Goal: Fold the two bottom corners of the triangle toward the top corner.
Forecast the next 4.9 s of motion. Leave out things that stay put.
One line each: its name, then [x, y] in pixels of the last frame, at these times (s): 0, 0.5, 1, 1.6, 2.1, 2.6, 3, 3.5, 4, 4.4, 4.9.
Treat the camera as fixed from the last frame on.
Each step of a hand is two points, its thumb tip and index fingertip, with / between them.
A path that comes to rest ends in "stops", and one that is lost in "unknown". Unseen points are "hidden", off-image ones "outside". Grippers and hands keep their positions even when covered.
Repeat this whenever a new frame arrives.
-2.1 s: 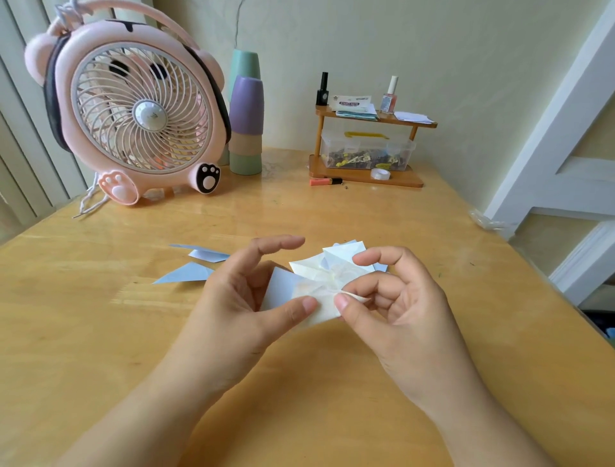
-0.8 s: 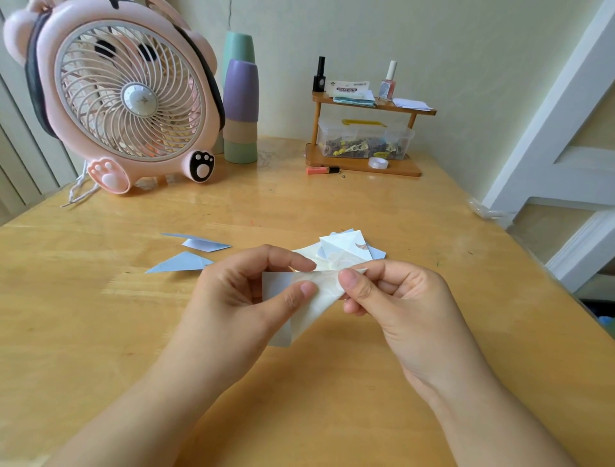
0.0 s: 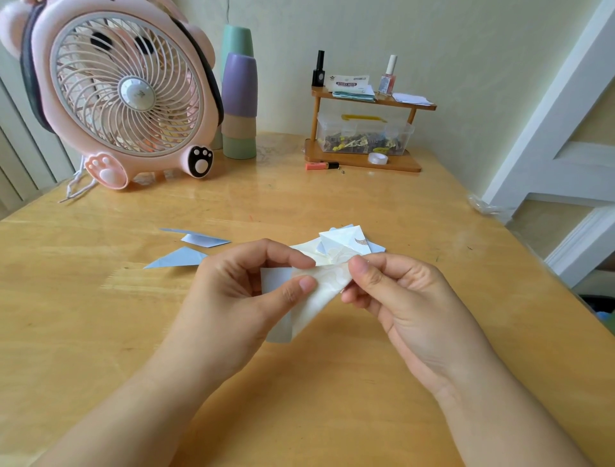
pale blue and cream origami paper: [302, 299] [298, 297] [299, 297] [303, 304] [303, 302] [305, 311] [304, 345] [302, 359] [302, 366] stops
left hand: [322, 282]/[322, 265] [314, 281]/[316, 262] [317, 282]/[314, 265] [320, 289]/[319, 276] [318, 287]/[318, 267] [317, 294]/[319, 284] [319, 326]/[312, 319] [296, 328]/[307, 320] [292, 324]/[315, 324] [297, 336]/[302, 325] [300, 349]/[298, 364]
right hand: [341, 262]/[338, 280] [340, 257]/[341, 278] [358, 260]/[344, 274] [337, 277]/[338, 295] [338, 269]/[345, 297] [335, 280]/[334, 297] [323, 302]/[326, 310] [323, 304]/[335, 316] [317, 311]/[330, 323] [319, 310]/[333, 321] [317, 312]/[330, 316]

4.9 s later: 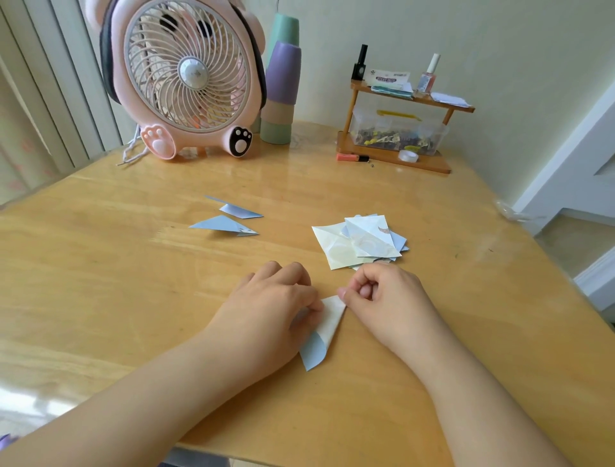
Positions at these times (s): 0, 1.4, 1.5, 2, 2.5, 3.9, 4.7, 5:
pale blue and cream origami paper: [320, 329] [321, 326] [322, 326] [322, 328] [323, 328] [311, 298] [316, 294] [319, 295]
left hand: [320, 311]/[316, 326] [325, 308]/[324, 306] [324, 308]/[323, 306] [325, 310]/[324, 305] [327, 312]/[322, 312] [322, 282]/[310, 298] [318, 285]/[327, 261] [325, 285]/[333, 265]
right hand: [337, 286]/[348, 291] [331, 324]/[335, 328] [331, 323]/[336, 326] [327, 339]/[333, 344] [331, 328]/[338, 336] [344, 270]/[360, 253] [339, 266]/[348, 291] [346, 265]/[348, 286]

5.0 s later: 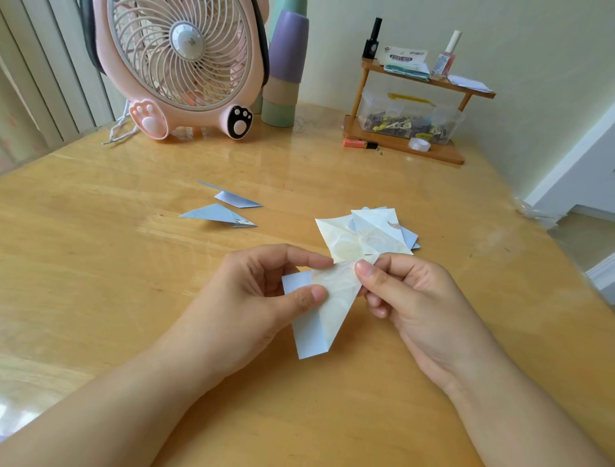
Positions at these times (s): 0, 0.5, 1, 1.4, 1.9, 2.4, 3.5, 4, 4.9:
pale blue and cream origami paper: [324, 302] [321, 340] [322, 340] [324, 340] [321, 341] [322, 338] [310, 296] [324, 306] [320, 303]
left hand: [331, 293]/[341, 267] [314, 331]/[328, 328] [312, 327]/[313, 341] [314, 327]/[316, 338] [315, 329]/[316, 335] [318, 325]/[326, 311] [302, 285]/[287, 243] [307, 318]/[305, 328] [316, 299]/[302, 308]
right hand: [356, 269]/[358, 292] [326, 293]/[346, 307] [332, 289]/[336, 292] [335, 290]/[341, 296] [327, 358]/[337, 366] [350, 290]/[354, 284] [326, 297]/[329, 292] [338, 304]/[331, 309] [333, 316]/[346, 314]

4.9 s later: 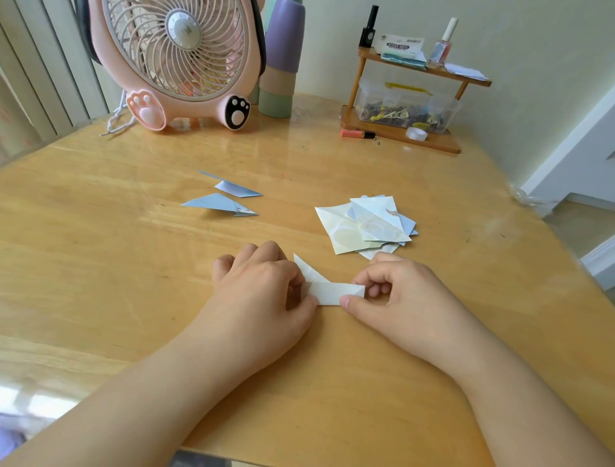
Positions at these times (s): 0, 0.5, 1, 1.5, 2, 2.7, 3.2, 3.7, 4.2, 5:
pale blue and cream origami paper: [322, 287] [322, 289] [322, 291] [321, 286] [321, 290] [315, 288] [322, 290] [313, 288] [313, 279] [324, 243]
left hand: [318, 283]/[305, 291] [314, 279]/[301, 266] [311, 278]/[316, 267] [324, 280]/[308, 287] [309, 276]/[307, 288] [311, 279]/[308, 285] [310, 280]/[310, 286] [278, 267]/[310, 284] [282, 269]/[310, 283] [312, 266]/[325, 250]
right hand: [334, 299]/[347, 296] [338, 296]/[360, 303] [346, 295]/[361, 292] [314, 292]/[329, 306] [351, 294]/[359, 305] [310, 294]/[325, 309] [353, 296]/[360, 306] [314, 295]/[327, 310] [296, 292]/[317, 293] [345, 279]/[346, 275]

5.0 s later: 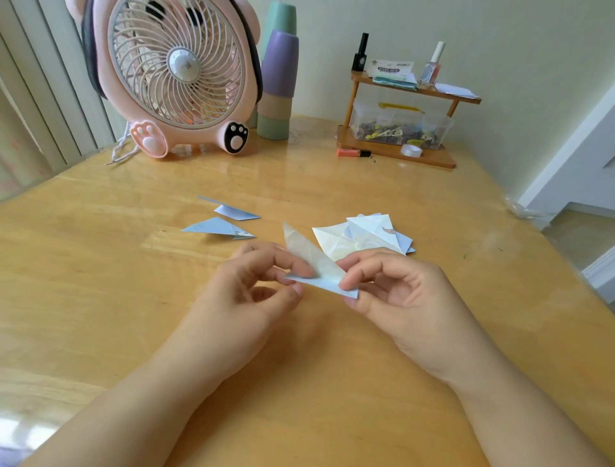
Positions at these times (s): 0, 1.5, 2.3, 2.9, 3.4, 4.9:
pale blue and cream origami paper: [318, 267] [300, 288] [290, 291] stops
left hand: [306, 290]/[319, 274] [327, 301]/[327, 292] [322, 304]/[337, 292] [328, 308]/[340, 296] [327, 301]/[339, 287] [321, 302]/[332, 303]
right hand: [341, 302]/[340, 299] [329, 292]/[340, 246] [332, 295]/[329, 304] [316, 305]/[336, 309] [323, 297]/[330, 308] [312, 306]/[331, 323]

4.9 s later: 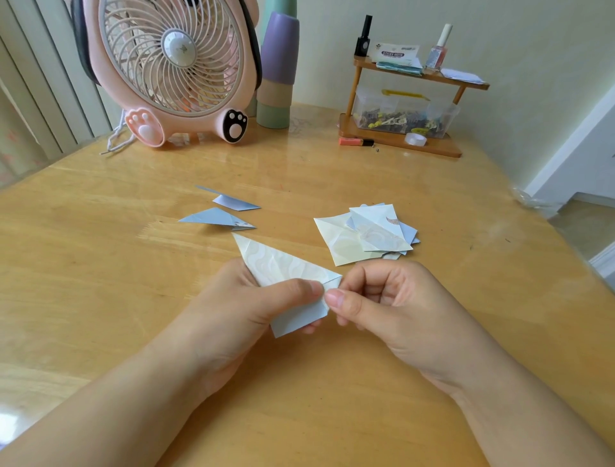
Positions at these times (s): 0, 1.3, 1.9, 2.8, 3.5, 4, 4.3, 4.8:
pale blue and cream origami paper: [288, 282] [332, 344] [332, 344] [326, 343] [319, 325] [303, 325] [307, 324] [309, 322]
left hand: [324, 294]/[335, 296] [326, 355]/[340, 353] [315, 350]/[343, 349] [331, 366]/[338, 344] [312, 327]/[297, 342] [298, 321]/[290, 308] [299, 317]/[305, 293] [300, 313]/[317, 261]
right hand: [314, 298]/[334, 316] [347, 319]/[356, 325] [342, 329]/[352, 337] [351, 331]/[353, 323] [332, 330]/[334, 329] [313, 327]/[324, 328] [338, 319]/[350, 325] [324, 321]/[329, 321]

